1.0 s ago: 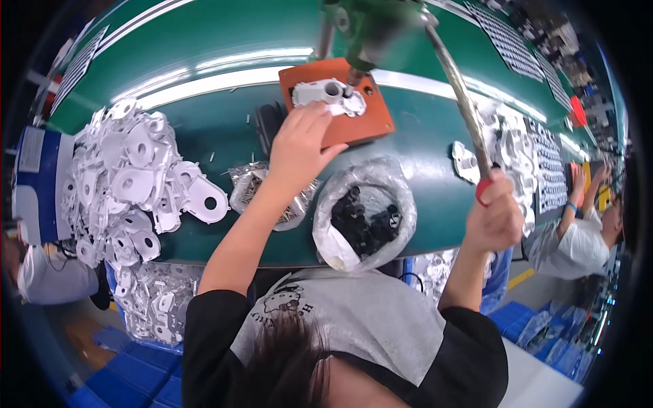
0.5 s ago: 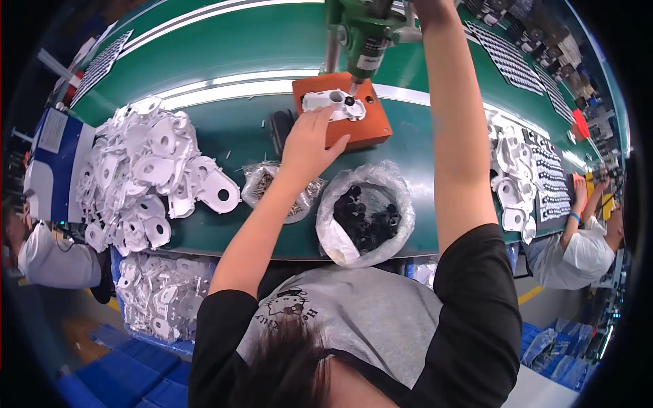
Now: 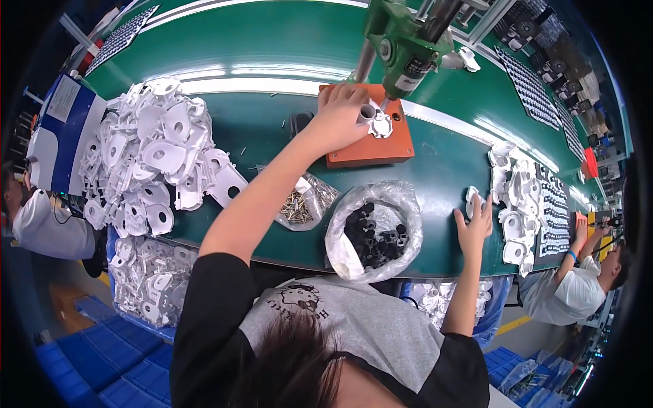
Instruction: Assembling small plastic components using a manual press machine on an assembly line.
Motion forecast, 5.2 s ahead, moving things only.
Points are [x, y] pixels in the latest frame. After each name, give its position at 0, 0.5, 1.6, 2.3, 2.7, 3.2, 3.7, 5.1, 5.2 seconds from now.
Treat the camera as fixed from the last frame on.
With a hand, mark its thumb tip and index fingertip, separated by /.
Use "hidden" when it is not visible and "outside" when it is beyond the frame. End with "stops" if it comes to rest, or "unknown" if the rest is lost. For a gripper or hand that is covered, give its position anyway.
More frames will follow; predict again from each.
white plastic housing assembly with black insert: [367, 117] [318, 77] [251, 54] stops
white plastic housing with round socket: [473, 201] [465, 208] [442, 190] [379, 181] [387, 183] [387, 193] [322, 172] [367, 120] [362, 121]
flat white plastic cover plate: hidden hidden [239, 93] [360, 182] [371, 187] [377, 196] [309, 177] hidden hidden
left hand: [366, 124]/[365, 98] [314, 67]/[305, 67] [220, 100]/[213, 101] [349, 194]/[350, 181] [363, 204]/[357, 193] [381, 222]/[372, 196] [292, 174]/[283, 165] [358, 121]/[344, 102] [364, 148]/[350, 118]
right hand: [459, 211]/[476, 193] [457, 216]/[478, 197] [452, 194]/[431, 166] [359, 187]/[371, 158] [386, 182]/[379, 160] [382, 189]/[377, 169] [344, 192]/[339, 171] [347, 186]/[352, 175] [378, 172]/[384, 160]

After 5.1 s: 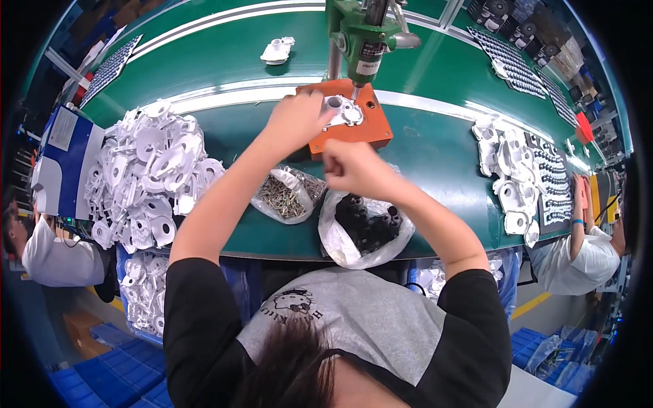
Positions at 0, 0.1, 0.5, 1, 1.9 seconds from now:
left hand: [332, 114]/[317, 99] [341, 138]/[325, 112] [346, 149]/[339, 112] [346, 151]/[337, 117] unknown
right hand: [329, 175]/[332, 163] [357, 157]/[360, 145] [375, 181]/[370, 178] [363, 196]/[359, 187] [355, 101]/[352, 98]

